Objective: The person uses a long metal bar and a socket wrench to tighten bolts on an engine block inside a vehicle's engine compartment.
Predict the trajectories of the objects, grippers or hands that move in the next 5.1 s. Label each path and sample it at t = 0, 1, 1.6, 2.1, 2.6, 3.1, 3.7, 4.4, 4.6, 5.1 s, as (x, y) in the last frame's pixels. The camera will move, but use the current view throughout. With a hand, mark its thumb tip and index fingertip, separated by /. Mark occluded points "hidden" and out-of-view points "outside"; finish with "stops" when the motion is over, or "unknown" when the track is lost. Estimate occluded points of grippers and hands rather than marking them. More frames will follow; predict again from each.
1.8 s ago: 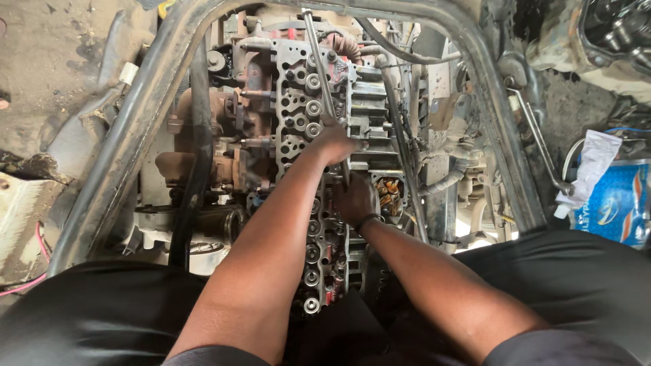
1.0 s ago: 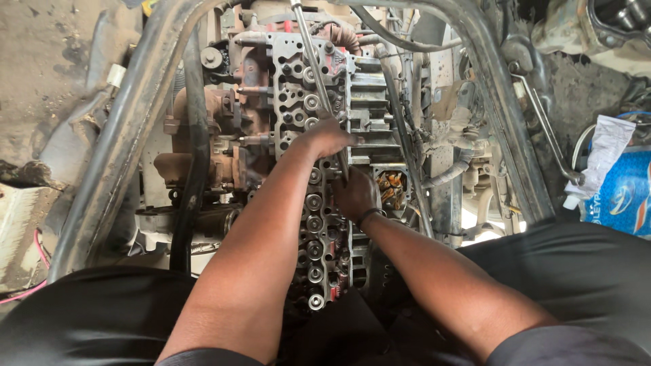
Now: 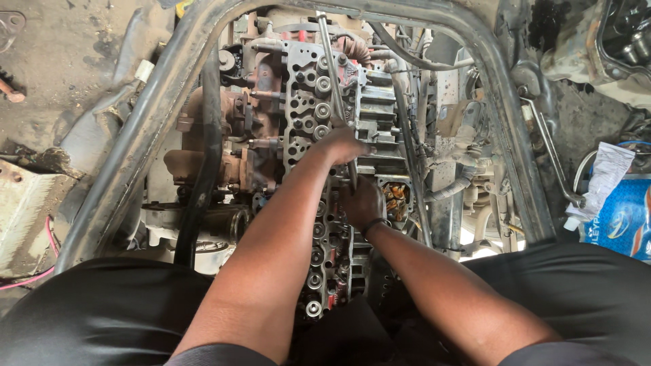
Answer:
long metal socket wrench bar: (337, 102) (367, 104) (369, 102) (336, 96) (286, 122) (274, 134) (281, 134) (375, 127) (373, 127) (319, 118)
left hand: (360, 153)/(341, 123) (385, 154)/(355, 116) (384, 149)/(366, 133) (351, 125)/(351, 120) (294, 94)/(297, 103) (283, 113)/(286, 123) (293, 129)/(293, 137) (373, 153)/(371, 146) (371, 146)/(372, 137) (335, 124)/(328, 134)
right hand: (344, 186)/(352, 188) (351, 185)/(359, 189) (353, 186)/(356, 195) (347, 199)/(350, 205) (331, 232)/(338, 228) (333, 241)/(335, 241) (325, 237)/(330, 236) (341, 227)/(336, 244) (351, 263)/(351, 247) (351, 253)/(346, 244)

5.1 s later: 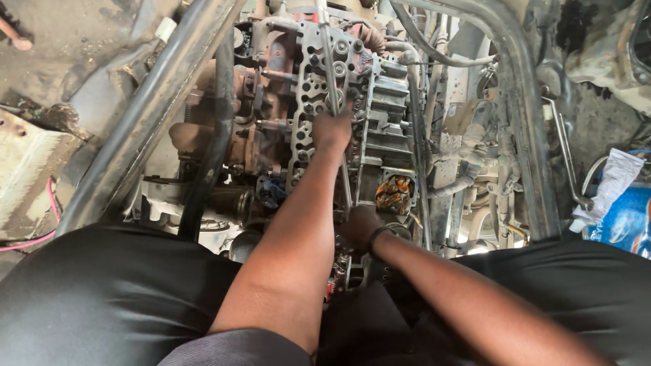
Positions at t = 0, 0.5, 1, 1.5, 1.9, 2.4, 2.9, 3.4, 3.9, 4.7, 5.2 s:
long metal socket wrench bar: (334, 103) (286, 118) (260, 129) (287, 118) (324, 103) (387, 113) (404, 119) (336, 101) (285, 119) (279, 122) (319, 110)
left hand: (351, 110)/(341, 120) (295, 117)/(293, 128) (270, 124)/(278, 138) (299, 122)/(296, 126) (342, 122)/(332, 118) (381, 154)/(370, 116) (399, 138)/(398, 122) (347, 108)/(344, 109) (294, 114)/(292, 129) (288, 121)/(285, 130) (330, 116)/(322, 115)
right hand: (351, 243)/(346, 233) (335, 225)/(346, 223) (329, 228)/(336, 229) (334, 224)/(341, 223) (334, 224)/(339, 224) (345, 239)/(343, 239) (353, 243)/(350, 234) (350, 235)/(357, 235) (342, 229)/(347, 235) (332, 223)/(339, 226) (316, 228)/(340, 234)

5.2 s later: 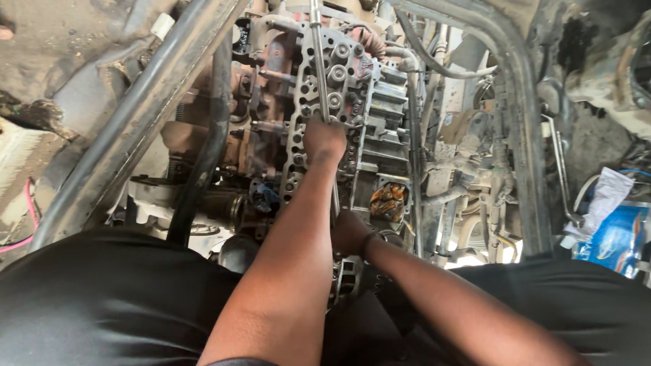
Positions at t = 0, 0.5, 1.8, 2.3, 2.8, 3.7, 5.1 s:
long metal socket wrench bar: (325, 114) (324, 108) (414, 133) (391, 124) (323, 110) (298, 117) (272, 136)
left hand: (337, 121)/(328, 119) (341, 129)/(326, 126) (393, 165)/(397, 140) (387, 145)/(385, 138) (338, 126)/(338, 135) (311, 125)/(309, 136) (283, 132)/(283, 147)
right hand: (316, 234)/(340, 241) (336, 230)/(346, 229) (342, 232)/(351, 253) (351, 232)/(352, 242) (355, 239)/(353, 238) (328, 242)/(344, 250) (331, 241)/(339, 237)

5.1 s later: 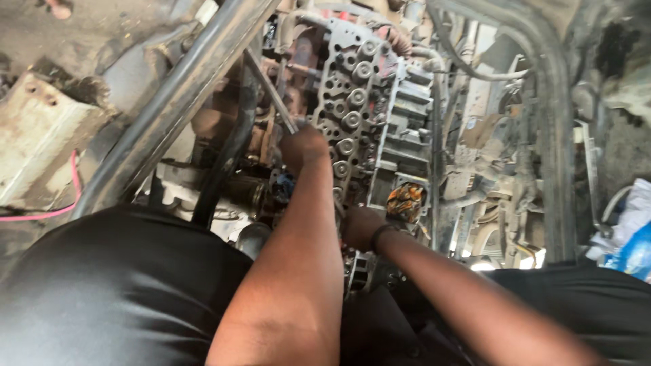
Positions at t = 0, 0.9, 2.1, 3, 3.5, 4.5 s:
long metal socket wrench bar: (293, 129) (295, 126) (295, 127) (303, 117) (322, 109) (322, 108)
left hand: (304, 125)/(302, 141) (319, 130)/(302, 138) (313, 124)/(305, 141) (325, 123)/(301, 140) (341, 122)/(326, 128) (343, 125)/(324, 126)

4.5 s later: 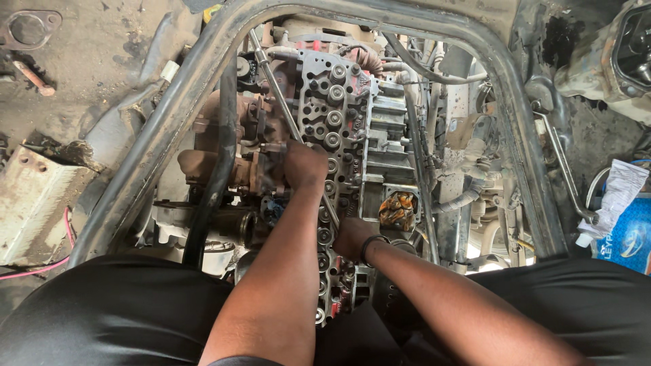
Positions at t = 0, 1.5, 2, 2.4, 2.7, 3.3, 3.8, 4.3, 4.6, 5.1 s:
long metal socket wrench bar: (295, 132) (331, 122) (353, 125) (353, 125) (355, 123) (373, 126) (348, 123) (335, 120) (328, 120) (323, 121)
left hand: (317, 145)/(300, 148) (340, 152)/(320, 136) (351, 159)/(340, 135) (350, 158)/(337, 133) (364, 160)/(342, 138) (364, 168)/(356, 142) (356, 168)/(345, 162) (347, 136)/(347, 135) (342, 134)/(341, 134) (338, 130)/(337, 127)
right hand: (341, 242)/(345, 243) (343, 237)/(351, 237) (342, 235)/(355, 241) (343, 238)/(356, 241) (342, 237)/(356, 240) (353, 247)/(348, 248) (338, 237)/(355, 237) (342, 248)/(349, 250) (336, 250)/(350, 262) (338, 247)/(347, 257)

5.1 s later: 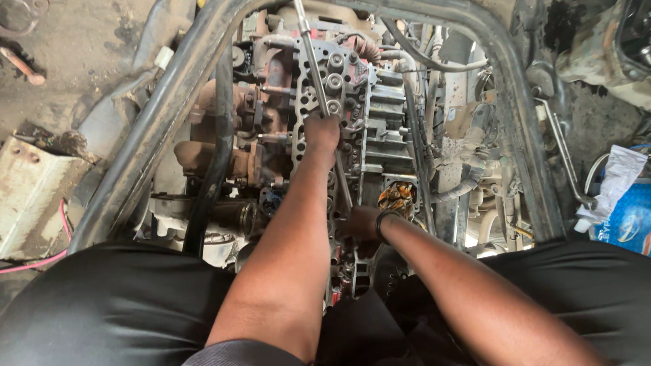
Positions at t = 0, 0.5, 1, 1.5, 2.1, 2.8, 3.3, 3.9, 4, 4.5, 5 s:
long metal socket wrench bar: (323, 107) (294, 118) (278, 128) (290, 122) (287, 123) (290, 121) (293, 120) (307, 111) (310, 111) (295, 119) (296, 117)
left hand: (338, 116)/(337, 114) (310, 118)/(304, 123) (294, 128)/(289, 140) (315, 133)/(294, 137) (316, 133)/(291, 136) (316, 132)/(290, 133) (318, 132)/(294, 133) (332, 129)/(309, 128) (331, 129)/(310, 126) (322, 131)/(294, 130) (320, 127)/(302, 130)
right hand: (339, 233)/(348, 244) (337, 235)/(352, 245) (349, 243)/(354, 242) (341, 235)/(346, 240) (342, 235)/(347, 239) (340, 234)/(344, 236) (343, 236)/(349, 240) (361, 248)/(359, 244) (356, 243)/(355, 241) (343, 232)/(347, 233) (336, 242)/(347, 249)

